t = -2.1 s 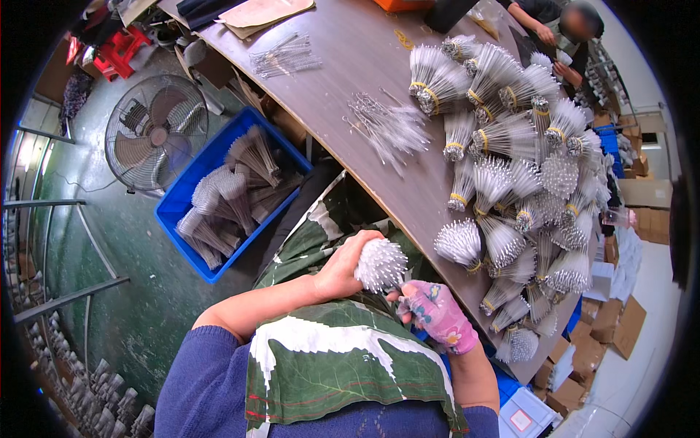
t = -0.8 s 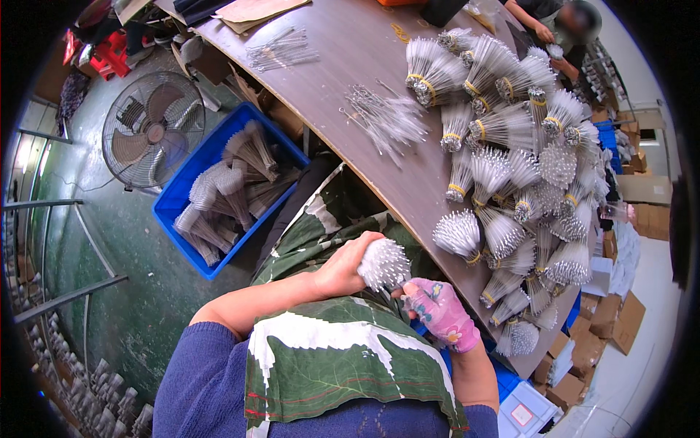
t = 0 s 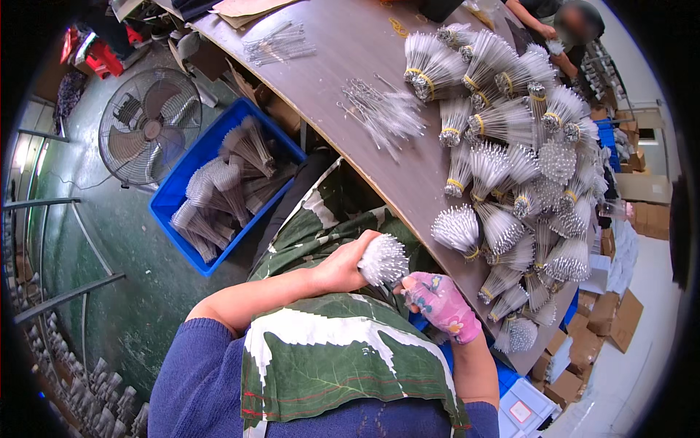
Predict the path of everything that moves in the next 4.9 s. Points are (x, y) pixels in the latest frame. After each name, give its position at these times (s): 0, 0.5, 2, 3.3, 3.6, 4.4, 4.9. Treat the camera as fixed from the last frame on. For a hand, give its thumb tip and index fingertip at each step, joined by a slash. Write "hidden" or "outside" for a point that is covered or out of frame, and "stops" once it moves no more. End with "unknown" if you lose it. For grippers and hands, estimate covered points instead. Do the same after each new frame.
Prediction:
bundle of white-tipped wire brushes: (383, 261) (378, 243) (392, 232) (392, 251) (389, 267) (380, 252) (392, 242)
small metal thread snips: (394, 289) (401, 267) (425, 242) (434, 237) (421, 245) (421, 245) (418, 251)
left hand: (380, 274)/(384, 239) (378, 265)/(380, 233) (398, 263)/(412, 230) (384, 280)/(412, 255) (376, 298)/(403, 275) (374, 278)/(401, 262) (387, 271)/(397, 237)
right hand: (408, 280)/(399, 293) (408, 275)/(401, 277) (402, 265)/(432, 221) (423, 241)/(421, 229) (410, 249)/(407, 245) (411, 241)/(408, 239) (385, 266)/(417, 227)

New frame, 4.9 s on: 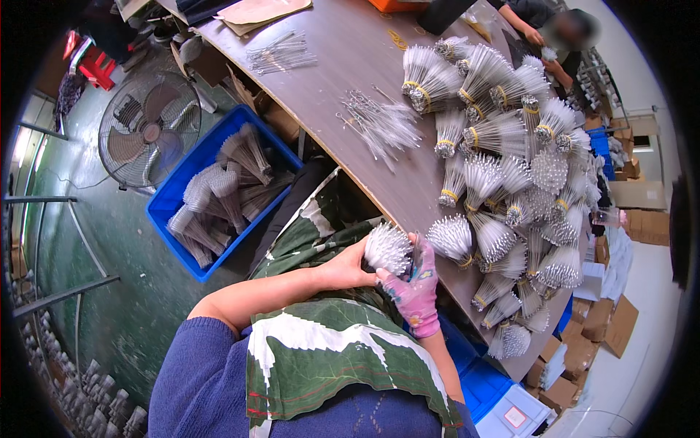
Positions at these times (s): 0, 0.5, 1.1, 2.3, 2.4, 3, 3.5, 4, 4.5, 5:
bundle of white-tipped wire brushes: (387, 250) (386, 258) (385, 259) (380, 265) (380, 265) (379, 262) (381, 263) stops
small metal thread snips: (412, 258) (412, 264) (416, 263) (412, 267) (412, 267) (412, 269) (431, 277) (410, 292) (405, 295) (418, 290)
left hand: (382, 279)/(392, 245) (379, 280)/(390, 263) (383, 278)/(390, 263) (382, 271)/(392, 252) (381, 272)/(390, 254) (381, 271)/(389, 253) (381, 273)/(391, 255) (380, 275)/(387, 254) (377, 276)/(385, 253) (378, 274)/(382, 251)
right hand: (380, 273)/(412, 235) (376, 280)/(413, 240) (387, 286)/(419, 240) (401, 277)/(409, 251) (401, 278)/(409, 251) (401, 280)/(410, 252) (444, 281)/(422, 278) (411, 284)/(423, 296) (404, 287)/(418, 294) (425, 287)/(428, 304)

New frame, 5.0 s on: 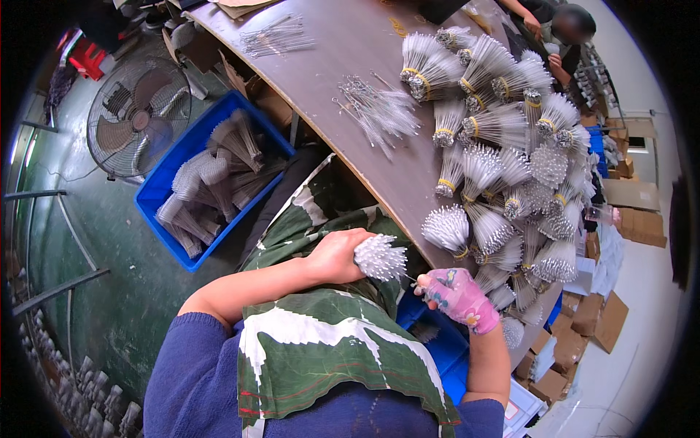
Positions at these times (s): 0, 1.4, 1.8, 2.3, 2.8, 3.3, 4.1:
bundle of white-tipped wire brushes: (380, 257) (379, 259) (375, 262) (345, 290) (356, 305) stops
small metal thread snips: (415, 281) (413, 279) (407, 269) (387, 274) (407, 276) (402, 285) (401, 298)
left hand: (372, 264)/(378, 240) (372, 267)/(377, 243) (365, 280)/(379, 242) (358, 244)/(356, 273) (380, 285)/(387, 279) (384, 286)/(385, 291) (386, 296)/(384, 302)
right hand: (422, 279)/(424, 296) (418, 288)/(416, 283) (401, 276)/(404, 266) (382, 281)/(387, 273) (397, 281)/(401, 274) (399, 303)/(405, 278) (401, 318)/(400, 295)

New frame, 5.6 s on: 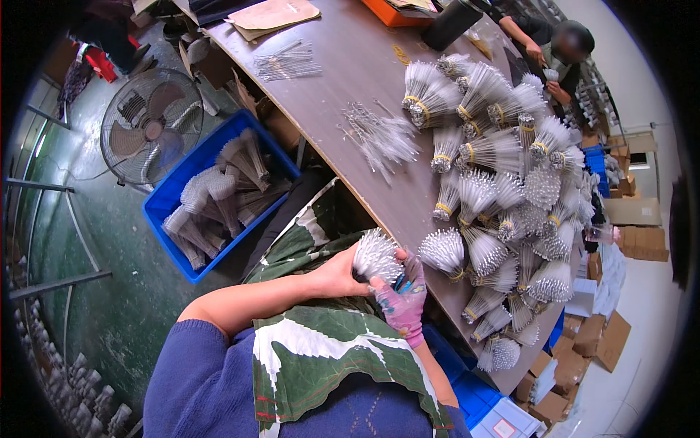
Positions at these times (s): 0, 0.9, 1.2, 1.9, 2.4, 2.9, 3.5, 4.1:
bundle of white-tipped wire brushes: (377, 258) (379, 262) (374, 265) (374, 275) stops
small metal thread snips: (401, 278) (408, 276) (397, 285) (417, 283) (414, 284) (411, 301) (399, 298) (398, 299)
left hand: (377, 291)/(385, 247) (381, 292)/(392, 260) (379, 276)/(389, 258) (378, 286)/(389, 274) (380, 285)/(390, 275) (377, 286)/(388, 277) (372, 289)/(383, 284) (375, 287)/(388, 272)
right hand: (377, 280)/(399, 252) (373, 290)/(392, 246) (366, 300)/(398, 252) (390, 302)/(420, 260) (405, 290)/(413, 270) (429, 298)/(402, 291) (403, 297)/(410, 301) (401, 298)/(410, 304)

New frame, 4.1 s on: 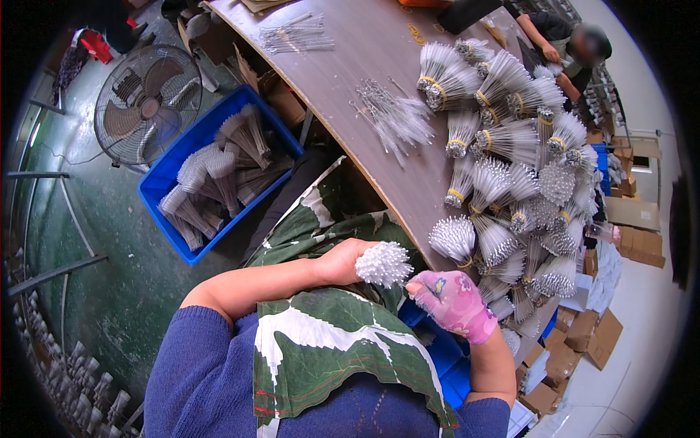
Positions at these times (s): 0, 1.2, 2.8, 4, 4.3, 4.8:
small metal thread snips: (408, 288) (389, 291) (401, 291) (396, 289) (395, 289) (424, 270)
left hand: (382, 273)/(396, 258) (385, 271)/(396, 255) (371, 278)/(374, 264) (374, 271)/(374, 257) (374, 271)/(376, 255) (381, 285)/(392, 265)
right hand: (412, 287)/(420, 293) (400, 295)/(390, 304) (401, 286)/(413, 290) (400, 284)/(400, 297) (401, 284)/(400, 298) (435, 270)/(420, 280)

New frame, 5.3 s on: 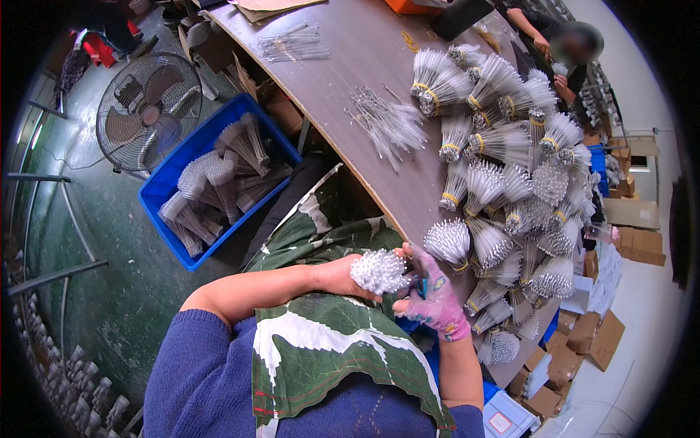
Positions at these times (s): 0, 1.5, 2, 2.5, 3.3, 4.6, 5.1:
bundle of white-tipped wire brushes: (380, 272) (382, 263) (384, 277) (390, 308) (401, 316) (384, 333) (412, 331)
small metal thread snips: (415, 279) (419, 279) (415, 295) (417, 323) hidden hidden hidden
left hand: (380, 301)/(390, 281) (383, 288)/(389, 267) (382, 287)/(392, 274) (379, 324)/(396, 313) (386, 338)/(399, 309) (372, 312)/(373, 303) (373, 308)/(374, 296)
right hand: (395, 301)/(404, 250) (394, 295)/(425, 252) (418, 301)/(416, 286) (404, 331)/(424, 310) (406, 335)/(403, 323) (371, 351)/(382, 345) (408, 349)/(404, 346)

